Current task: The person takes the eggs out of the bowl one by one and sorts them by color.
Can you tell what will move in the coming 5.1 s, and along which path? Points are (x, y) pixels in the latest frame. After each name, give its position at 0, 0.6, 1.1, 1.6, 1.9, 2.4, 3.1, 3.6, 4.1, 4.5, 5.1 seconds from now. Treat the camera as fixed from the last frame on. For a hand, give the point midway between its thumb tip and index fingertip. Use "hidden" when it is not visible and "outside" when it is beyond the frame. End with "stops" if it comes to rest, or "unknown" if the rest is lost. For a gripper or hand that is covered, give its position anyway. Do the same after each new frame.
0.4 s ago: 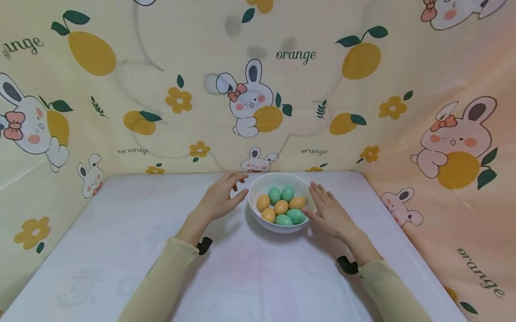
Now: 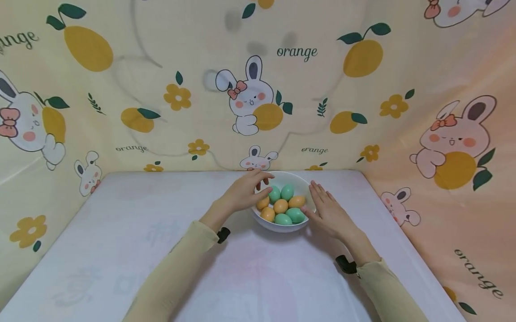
orange egg: (297, 202) (297, 202) (297, 202) (298, 203) (297, 202) (298, 199) (291, 188) (276, 184) (254, 182) (231, 183) (195, 187)
left hand: (277, 184) (298, 194) (305, 201) (305, 204) (306, 203) (306, 199) (299, 188) (284, 184) (262, 181) (239, 183) (204, 188)

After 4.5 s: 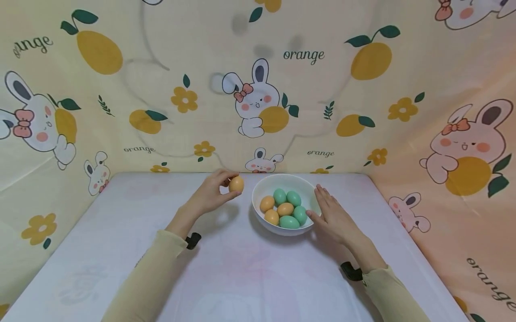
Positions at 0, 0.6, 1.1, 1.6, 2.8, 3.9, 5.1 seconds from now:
orange egg: (236, 185) (200, 189) (178, 198) (165, 204) hidden (151, 204) (151, 204)
left hand: (244, 185) (209, 190) (186, 198) (175, 202) (181, 194) (246, 182) (293, 207)

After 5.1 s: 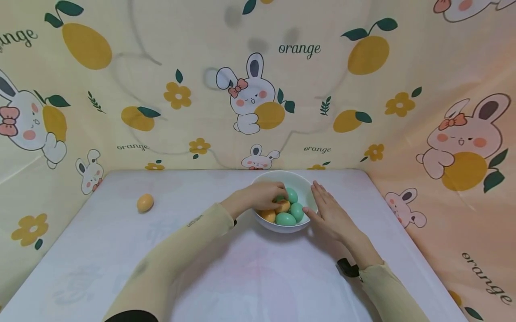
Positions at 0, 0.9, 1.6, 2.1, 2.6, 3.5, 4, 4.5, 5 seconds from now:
orange egg: (283, 206) (284, 206) (284, 205) (283, 202) (281, 194) (250, 183) (224, 183) (196, 189) (176, 194)
left hand: (290, 204) (293, 209) (292, 207) (292, 203) (288, 195) (257, 183) (230, 183) (204, 189) (184, 194)

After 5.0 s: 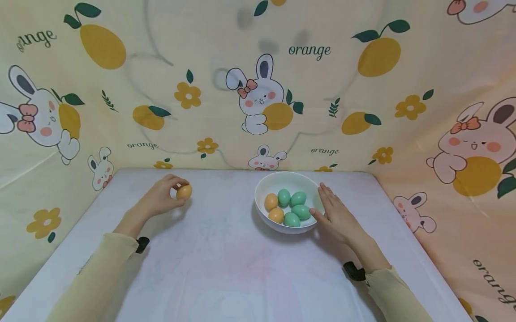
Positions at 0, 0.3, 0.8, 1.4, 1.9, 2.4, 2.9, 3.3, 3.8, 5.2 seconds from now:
orange egg: (184, 192) (176, 196) (170, 198) stops
left hand: (191, 193) (185, 196) (179, 198) (175, 199) (175, 199) (179, 194) (198, 186) (217, 184) (243, 181) (281, 202)

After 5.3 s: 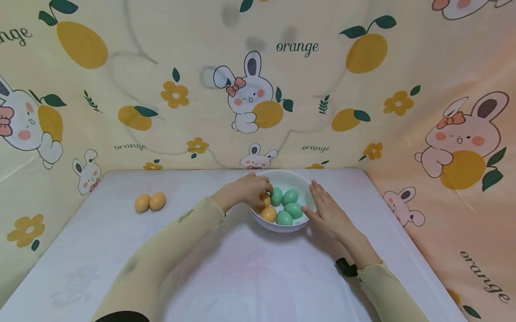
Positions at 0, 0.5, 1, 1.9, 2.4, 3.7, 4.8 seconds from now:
orange egg: (264, 200) (265, 200) (265, 199) (264, 190) (258, 186) (207, 196) (179, 203)
left hand: (273, 201) (271, 203) (270, 203) (271, 192) (262, 188) (214, 197) (186, 202)

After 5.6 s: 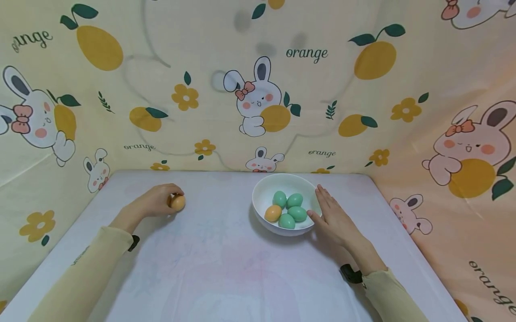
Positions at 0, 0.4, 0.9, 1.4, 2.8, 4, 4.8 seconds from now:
left hand: (185, 203) (184, 203) (185, 203) (192, 197) (264, 188) (282, 211) (285, 215)

